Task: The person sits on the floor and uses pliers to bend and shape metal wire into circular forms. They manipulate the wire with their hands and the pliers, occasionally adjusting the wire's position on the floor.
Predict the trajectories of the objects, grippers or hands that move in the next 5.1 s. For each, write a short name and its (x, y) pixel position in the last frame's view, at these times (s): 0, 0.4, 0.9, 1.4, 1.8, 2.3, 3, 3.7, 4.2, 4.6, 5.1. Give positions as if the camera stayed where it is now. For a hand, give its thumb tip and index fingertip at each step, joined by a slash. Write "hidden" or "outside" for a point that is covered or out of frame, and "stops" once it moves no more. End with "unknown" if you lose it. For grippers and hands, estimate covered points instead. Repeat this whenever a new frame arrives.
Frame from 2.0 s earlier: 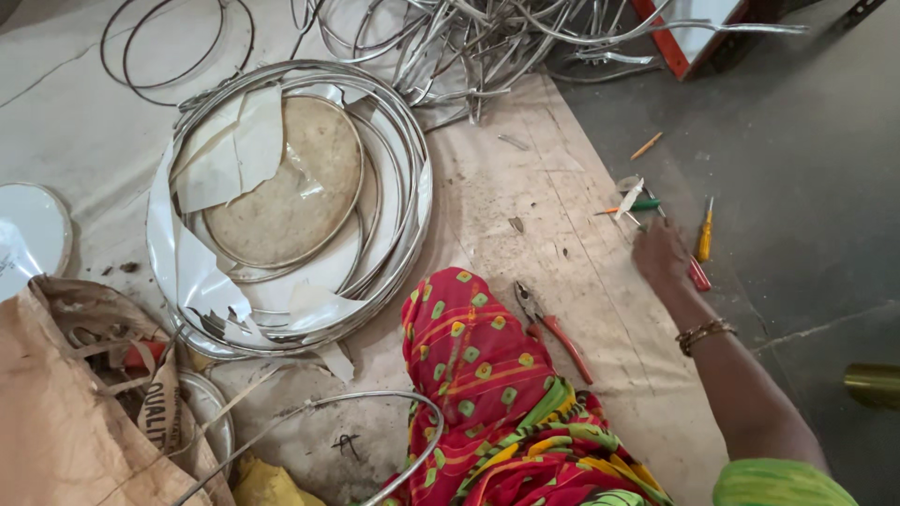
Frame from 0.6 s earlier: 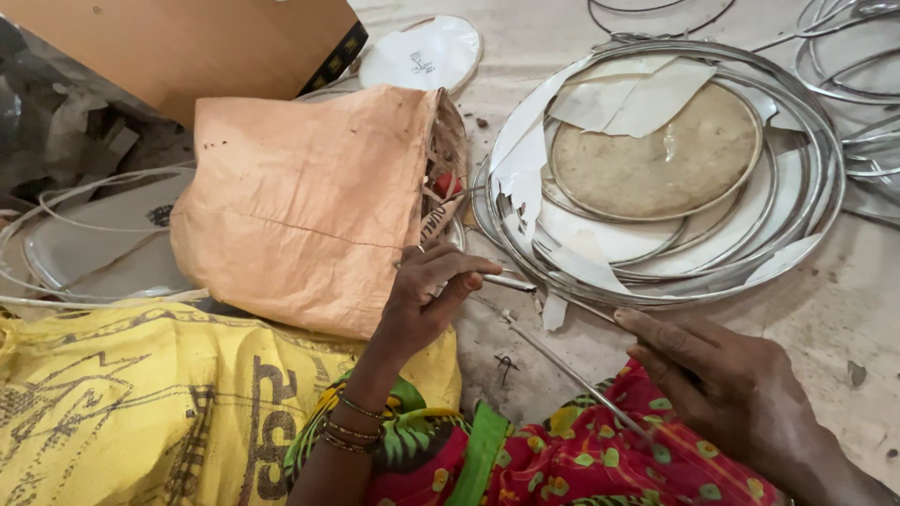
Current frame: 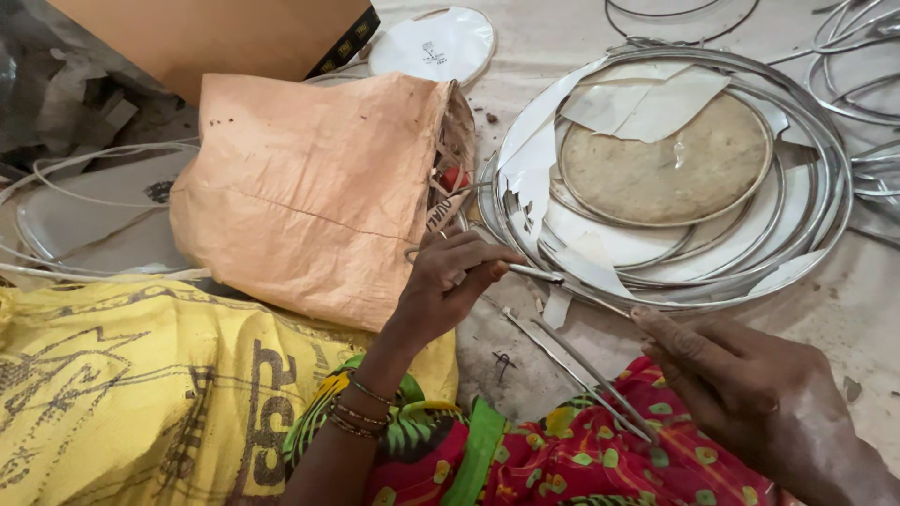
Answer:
green-handled screwdriver: (640, 323) (641, 315) (627, 306) (628, 305) (624, 305) (615, 328) (611, 344) (585, 384) (624, 326) (606, 317) (607, 320)
bent silver metal wire hoop: (532, 330) (527, 328) (517, 315) (526, 324) (520, 307) (520, 339) (522, 336) (547, 380) (531, 333) (525, 335) (525, 338)
left hand: (506, 269)/(516, 257) (514, 267)/(522, 259) (523, 265)/(518, 266) (517, 271)/(517, 268) (512, 254)/(512, 249) (505, 295)/(507, 290) (501, 290)/(505, 283) (517, 350)/(526, 342) (474, 274)/(483, 268) (474, 273)/(484, 267) (480, 277)/(490, 272)
right hand: (660, 365)/(643, 313) (665, 364)/(641, 308) (649, 359)/(632, 301) (656, 338)/(638, 299) (653, 338)/(610, 284) (647, 359)/(615, 315) (654, 380)/(601, 316) (603, 393)/(580, 379) (660, 383)/(626, 317) (617, 353)/(592, 302) (615, 353)/(590, 304)

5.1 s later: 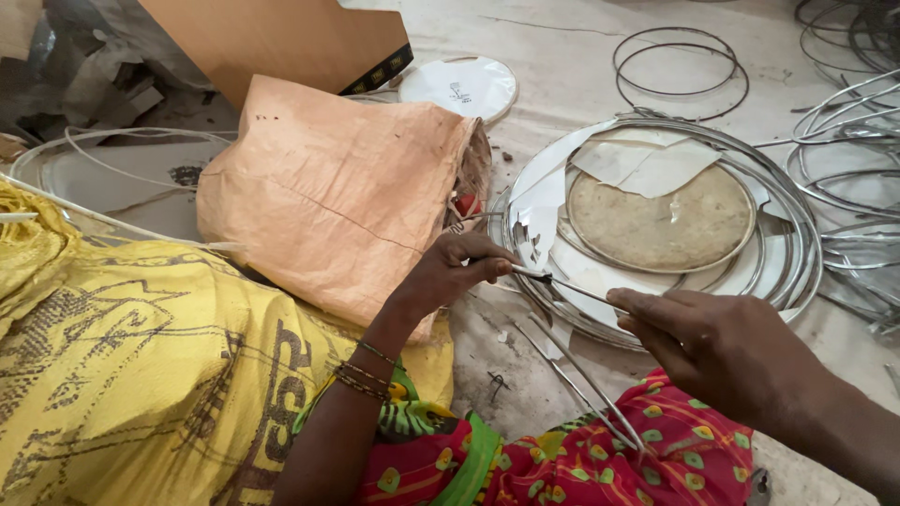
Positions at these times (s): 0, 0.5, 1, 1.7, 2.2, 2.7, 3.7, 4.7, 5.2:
green-handled screwdriver: (623, 306) (619, 302) (616, 320) (605, 316) (595, 296) (604, 285) (613, 286) (608, 316) (633, 279)
bent silver metal wire hoop: (541, 326) (549, 329) (548, 332) (543, 327) (537, 307) (550, 310) (545, 331) (539, 360) (557, 328)
left hand: (507, 267)/(515, 265) (520, 279)/(525, 273) (516, 286)/(520, 279) (510, 273)/(514, 269) (507, 255)/(511, 246) (508, 262)/(512, 258) (517, 285)/(518, 280) (527, 303)/(510, 334) (514, 268)/(513, 273)
right hand: (628, 334)/(608, 293) (640, 331)/(644, 324) (638, 341)/(613, 309) (627, 343)/(592, 295) (601, 325)/(585, 284) (594, 305)/(579, 271) (611, 310)/(575, 280) (626, 347)/(573, 316) (644, 305)/(612, 275)

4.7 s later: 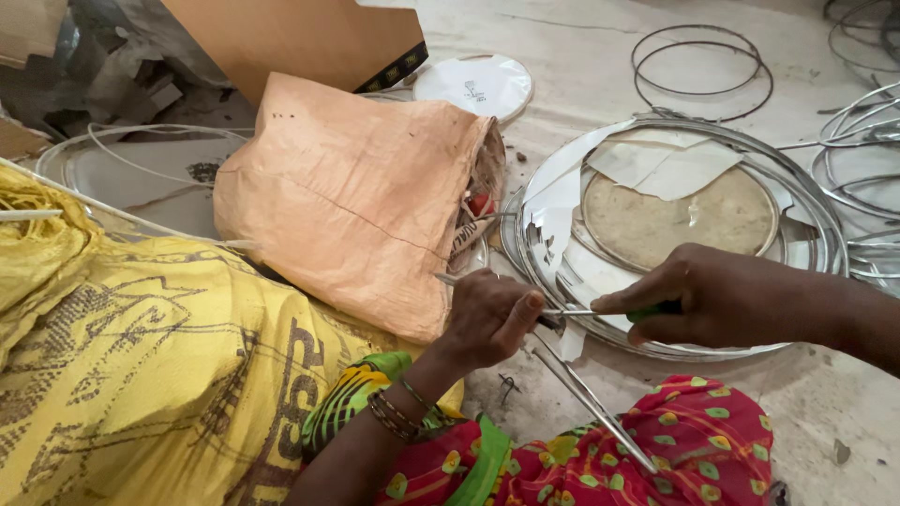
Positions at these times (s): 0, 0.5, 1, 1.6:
green-handled screwdriver: (619, 311) (645, 275) (665, 294) (651, 305)
bent silver metal wire hoop: (548, 351) (567, 320) (571, 316) (570, 304)
left hand: (538, 294)/(520, 325) (525, 260)/(524, 265) (543, 269)/(532, 277) (539, 263)/(530, 266)
right hand: (636, 341)/(583, 310) (655, 302)/(624, 271) (663, 321)/(643, 281) (648, 327)/(644, 292)

